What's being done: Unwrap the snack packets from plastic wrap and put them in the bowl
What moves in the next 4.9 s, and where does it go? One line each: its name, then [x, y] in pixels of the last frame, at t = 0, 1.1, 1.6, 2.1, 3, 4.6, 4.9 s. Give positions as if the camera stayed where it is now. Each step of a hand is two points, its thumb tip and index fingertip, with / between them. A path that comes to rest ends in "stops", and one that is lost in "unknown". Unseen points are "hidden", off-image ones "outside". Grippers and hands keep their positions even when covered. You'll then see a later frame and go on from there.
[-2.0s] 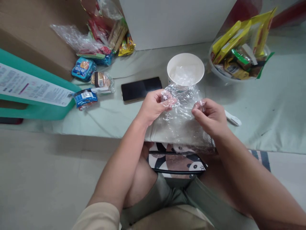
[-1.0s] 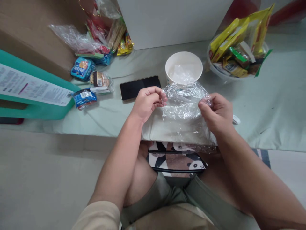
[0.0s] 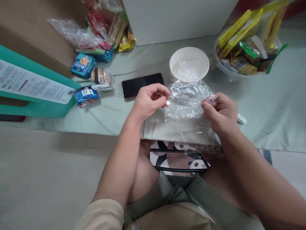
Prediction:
clear crinkled plastic wrap: [189, 112] [190, 112] [189, 113] [189, 114] [189, 115] [201, 128] [200, 129]
left hand: [165, 100]/[169, 97] [171, 99]/[164, 90] [174, 94]/[160, 88] [175, 101]/[163, 91] [173, 96]/[161, 90] [175, 119]/[179, 131] [178, 127]/[185, 138]

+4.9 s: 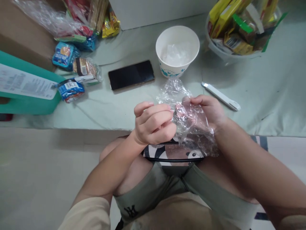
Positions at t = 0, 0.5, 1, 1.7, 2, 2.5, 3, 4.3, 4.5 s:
clear crinkled plastic wrap: [188, 118] [184, 114] [185, 111] [186, 116] [186, 114] [191, 110] [190, 103] [188, 104] [188, 104]
left hand: [165, 117]/[171, 129] [171, 128]/[172, 140] [166, 115]/[164, 127] [167, 117]/[168, 127] [167, 114]/[169, 124] [167, 107]/[164, 113] [165, 87]/[167, 100] [173, 99]/[157, 100] [172, 96]/[156, 100]
right hand: [189, 103]/[188, 104] [185, 100]/[186, 103] [193, 98]/[192, 98] [191, 100]/[188, 102] [192, 100]/[190, 100] [201, 95]/[199, 97] [206, 100]/[201, 101] [204, 98]/[203, 100] [202, 97]/[197, 97]

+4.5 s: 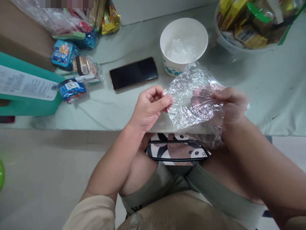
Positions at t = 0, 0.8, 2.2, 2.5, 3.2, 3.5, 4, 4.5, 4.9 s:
left hand: [180, 96]/[161, 99] [179, 107]/[164, 94] [176, 95]/[169, 96] [182, 105]/[168, 98] [183, 110]/[165, 96] [181, 109]/[163, 95] [181, 109]/[166, 96] [181, 96]/[171, 93] [179, 92]/[159, 97]
right hand: [212, 96]/[206, 96] [208, 99]/[209, 100] [208, 96]/[204, 95] [208, 97]/[209, 97] [210, 95]/[202, 94] [211, 94]/[201, 91] [210, 94]/[201, 93] [209, 95]/[207, 96] [208, 96]/[206, 96]

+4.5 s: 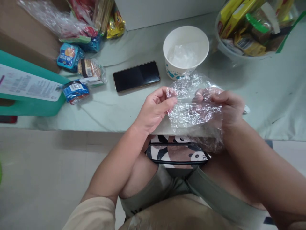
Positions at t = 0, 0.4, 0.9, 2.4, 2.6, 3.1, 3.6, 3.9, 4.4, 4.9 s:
clear crinkled plastic wrap: [196, 109] [195, 108] [194, 108] [195, 111] [197, 110] [198, 113] [199, 114] [198, 114] [194, 113] [190, 114]
left hand: [184, 100]/[174, 96] [181, 96]/[162, 100] [177, 97]/[154, 100] [172, 94]/[152, 91] [166, 90]/[149, 88] [170, 101]/[163, 103] [172, 105]/[161, 116] [170, 104]/[161, 121] [168, 103]/[161, 121] [164, 106]/[161, 118]
right hand: [211, 99]/[208, 100] [209, 100]/[208, 100] [209, 101]/[209, 102] [211, 100]/[214, 102] [215, 98]/[215, 100] [215, 101]/[216, 102] [216, 102]/[218, 105] [214, 103]/[214, 104] [210, 102]/[211, 105] [205, 106]/[206, 107]

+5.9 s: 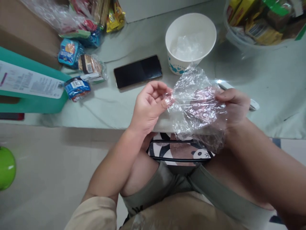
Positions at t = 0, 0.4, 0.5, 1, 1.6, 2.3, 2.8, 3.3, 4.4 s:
clear crinkled plastic wrap: [197, 107] [198, 107] [197, 107] [192, 112] [203, 117] [208, 120] [204, 123] [203, 117] [204, 123]
left hand: [177, 100]/[165, 93] [164, 86]/[164, 94] [171, 94]/[164, 95] [177, 98]/[164, 99] [183, 96]/[189, 99] [199, 107]/[206, 111] [192, 109]/[196, 114] [190, 102]/[191, 108] [194, 103]/[196, 111]
right hand: [214, 99]/[209, 99] [217, 95]/[211, 97] [214, 96]/[205, 99] [197, 102]/[206, 94] [194, 99]/[197, 91] [202, 99]/[199, 104] [198, 101]/[198, 107] [197, 104]/[199, 106] [202, 103]/[198, 109]

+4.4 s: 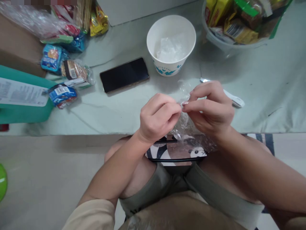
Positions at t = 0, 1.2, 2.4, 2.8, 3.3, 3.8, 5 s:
clear crinkled plastic wrap: [187, 125] [183, 122] [184, 119] [183, 113] [184, 122] [184, 127] [186, 128]
left hand: [178, 105]/[179, 113] [178, 101]/[182, 103] [171, 104]/[172, 108] [171, 103]/[171, 110] [174, 106]/[171, 113] [178, 110]/[177, 114] [171, 112]/[173, 115]
right hand: [185, 105]/[182, 111] [183, 104]/[183, 100] [187, 101]/[188, 102] [179, 107]/[183, 104] [179, 108]/[180, 109] [176, 111]/[178, 111] [176, 111]/[176, 105]

